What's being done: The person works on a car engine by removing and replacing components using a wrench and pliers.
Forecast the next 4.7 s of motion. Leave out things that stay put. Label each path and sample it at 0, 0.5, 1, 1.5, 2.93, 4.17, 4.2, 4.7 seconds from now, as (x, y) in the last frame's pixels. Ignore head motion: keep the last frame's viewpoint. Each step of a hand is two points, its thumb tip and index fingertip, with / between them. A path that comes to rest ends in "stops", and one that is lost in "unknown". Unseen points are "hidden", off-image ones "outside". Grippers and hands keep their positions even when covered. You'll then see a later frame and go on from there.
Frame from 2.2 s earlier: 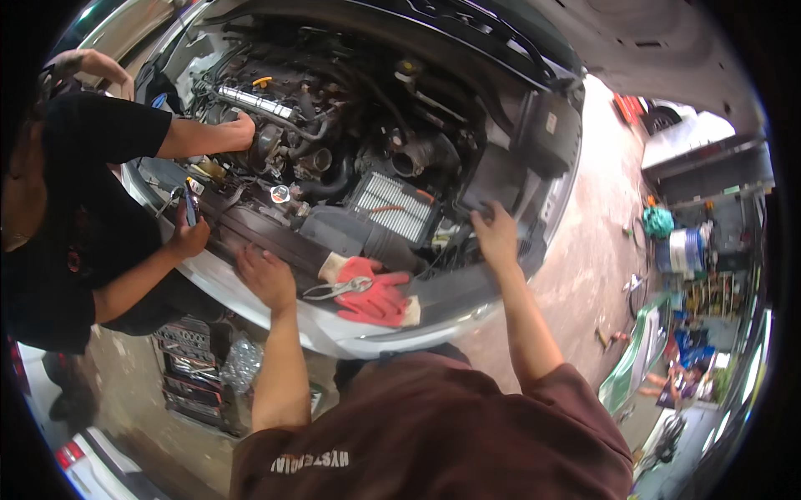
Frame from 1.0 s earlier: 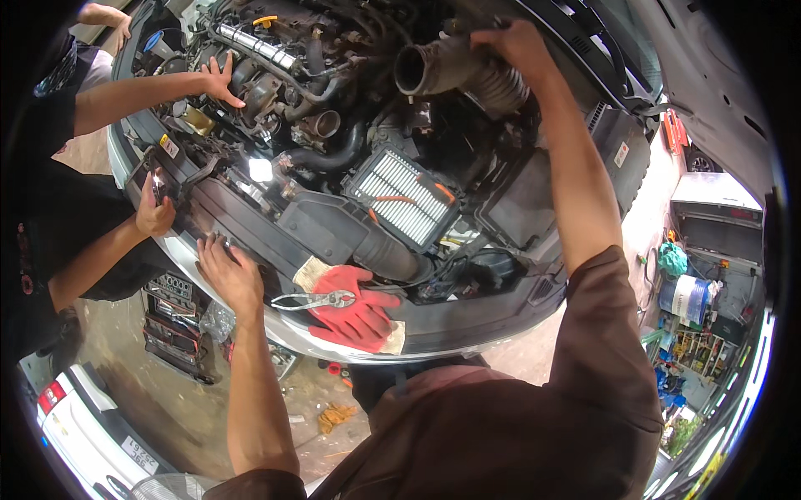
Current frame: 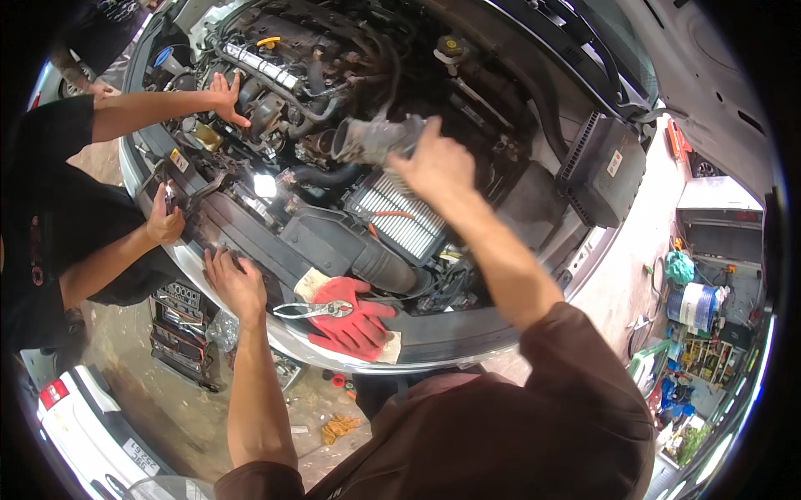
black ribbed air intake hose with resonator box: (382, 140) (357, 172) (357, 172) (357, 172) (357, 172) (334, 148) (334, 146) (437, 134)
right hand: (395, 160)/(435, 126) (416, 155)/(425, 158) (452, 153)/(456, 148) (437, 132)/(444, 130) (458, 134)/(454, 145) (330, 190)/(365, 133) (332, 186)/(370, 127) (462, 174)/(469, 119)

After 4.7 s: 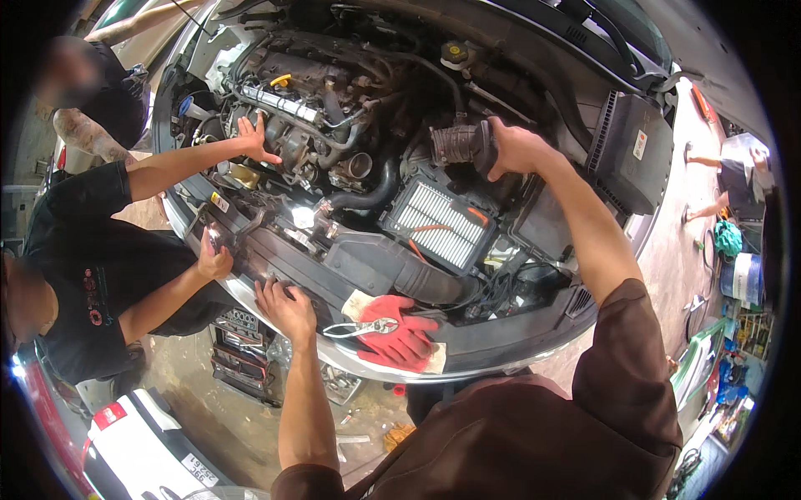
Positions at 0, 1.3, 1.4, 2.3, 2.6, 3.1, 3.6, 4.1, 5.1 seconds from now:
black ribbed air intake hose with resonator box: (466, 144) (471, 166) stops
handful of silver bolts: hidden (445, 350) (434, 367) (448, 385) (441, 379) (350, 299) (348, 245) (336, 248) (330, 248)
long silver bolt: hidden hidden (312, 324) (405, 389) (391, 315) (374, 218) (363, 157) (352, 149) hidden
left hand: (289, 288)/(285, 283) (289, 285)/(274, 275) (327, 313)/(320, 297) (415, 395)/(423, 388) (449, 388)/(441, 377) (364, 289)/(360, 296) (355, 237)/(348, 241) (346, 238)/(338, 241) (341, 238)/(333, 245)
right hand: (496, 181)/(495, 123) (460, 332)/(433, 327) (455, 345)/(421, 334) (456, 376)/(423, 362) (459, 364)/(437, 364) (442, 288)/(438, 291) (365, 156)/(364, 163) (348, 150)/(354, 150) (333, 167)/(351, 158)

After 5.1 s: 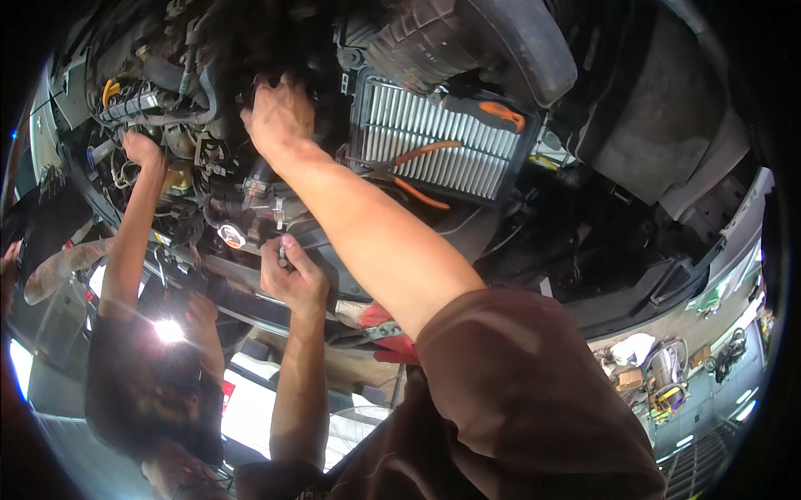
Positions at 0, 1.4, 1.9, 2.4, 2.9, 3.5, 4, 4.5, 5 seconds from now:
handful of silver bolts: (284, 254) (292, 253) (294, 253) (300, 248) (305, 246) stops
left hand: (289, 234)/(289, 239) (295, 233)/(295, 240) (297, 233)/(296, 237) (303, 229)/(301, 235) (306, 230)/(305, 235) stops
right hand: (244, 115)/(265, 83) (241, 87)/(257, 76) (245, 89)/(261, 74) (243, 85)/(260, 69) (251, 81)/(269, 69) (260, 77)/(274, 65) (265, 81)/(278, 72) (266, 87)/(273, 67) (256, 80)/(268, 61)

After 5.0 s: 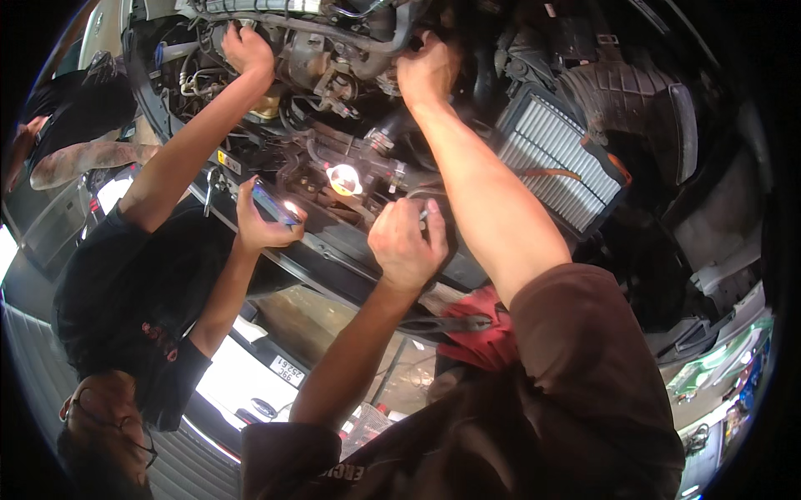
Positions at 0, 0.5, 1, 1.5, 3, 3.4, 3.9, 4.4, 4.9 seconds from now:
handful of silver bolts: (423, 216) (417, 215) (416, 216) (414, 215) (426, 213) (425, 215) (424, 207) (515, 336) (522, 431)
long silver bolt: hidden hidden hidden hidden hidden hidden hidden (575, 360) (536, 435)
left hand: (431, 202)/(423, 208) (426, 200)/(418, 203) (427, 200)/(419, 207) (425, 200)/(418, 205) (432, 200)/(425, 204) (433, 201)/(425, 205) (432, 194)/(421, 196) (523, 343)/(545, 316) (522, 435)/(551, 409)
right hand: (402, 41)/(418, 29) (393, 52)/(408, 33) (391, 49)/(405, 36) (394, 46)/(410, 30) (403, 44)/(413, 35) (405, 42)/(411, 38) (440, 70)/(449, 60) (571, 371)/(567, 343) (535, 441)/(531, 430)

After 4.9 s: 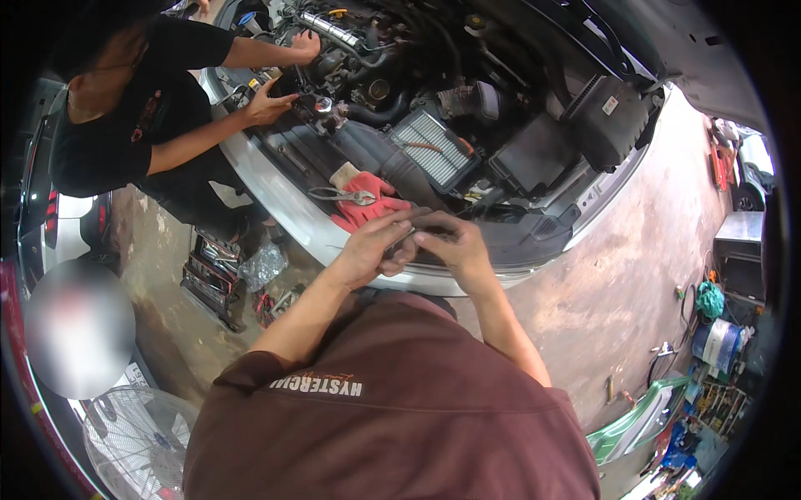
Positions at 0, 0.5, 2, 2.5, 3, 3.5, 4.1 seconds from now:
long silver bolt: (419, 230) (416, 221) (373, 119) (377, 119) (378, 120) (376, 118) (383, 111)
left hand: (406, 222)/(427, 214) (425, 237)/(417, 251) (358, 125)/(354, 128) (360, 125)/(355, 126) stops
right hand: (420, 235)/(413, 228) (424, 224)/(417, 223) (380, 108)/(379, 112) (381, 108)/(379, 110) (382, 108)/(380, 112) (386, 108)/(383, 108) (388, 105)/(382, 103)

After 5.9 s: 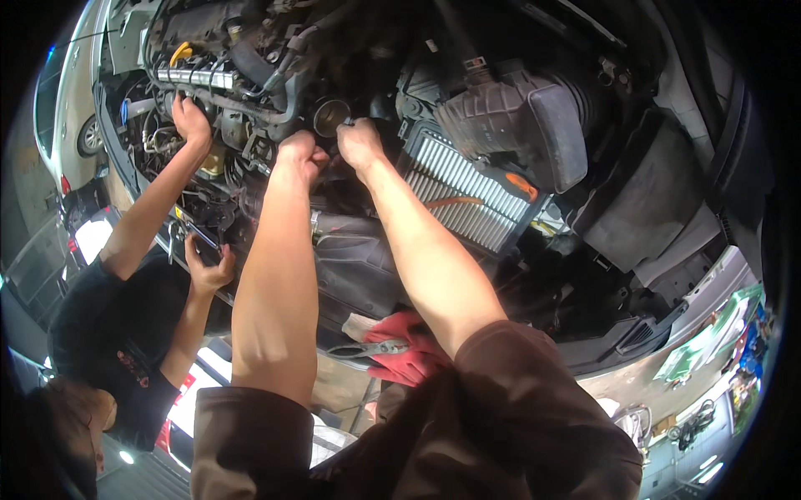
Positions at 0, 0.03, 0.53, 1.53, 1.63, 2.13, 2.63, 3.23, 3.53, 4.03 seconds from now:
long silver bolt: (347, 122) (347, 123) (348, 123) (339, 146) (337, 145) (378, 274) (428, 416) (453, 430) (468, 428) (500, 342)
left hand: (311, 136)/(312, 134) (312, 136)/(314, 134) (309, 131)/(318, 132) (323, 260)/(312, 234) (305, 300)/(302, 280) (335, 369)/(347, 353) (422, 413)/(418, 400) (455, 435)/(448, 416) (466, 434)/(463, 420) (354, 319)/(352, 304)
right hand: (340, 125)/(343, 128) (342, 126)/(344, 129) (341, 127)/(337, 131) (339, 127)/(337, 127) (338, 125)/(335, 124) (370, 309)/(370, 292) (429, 426)/(427, 415) (462, 428)/(458, 418) (474, 438)/(468, 423) (512, 350)/(506, 334)

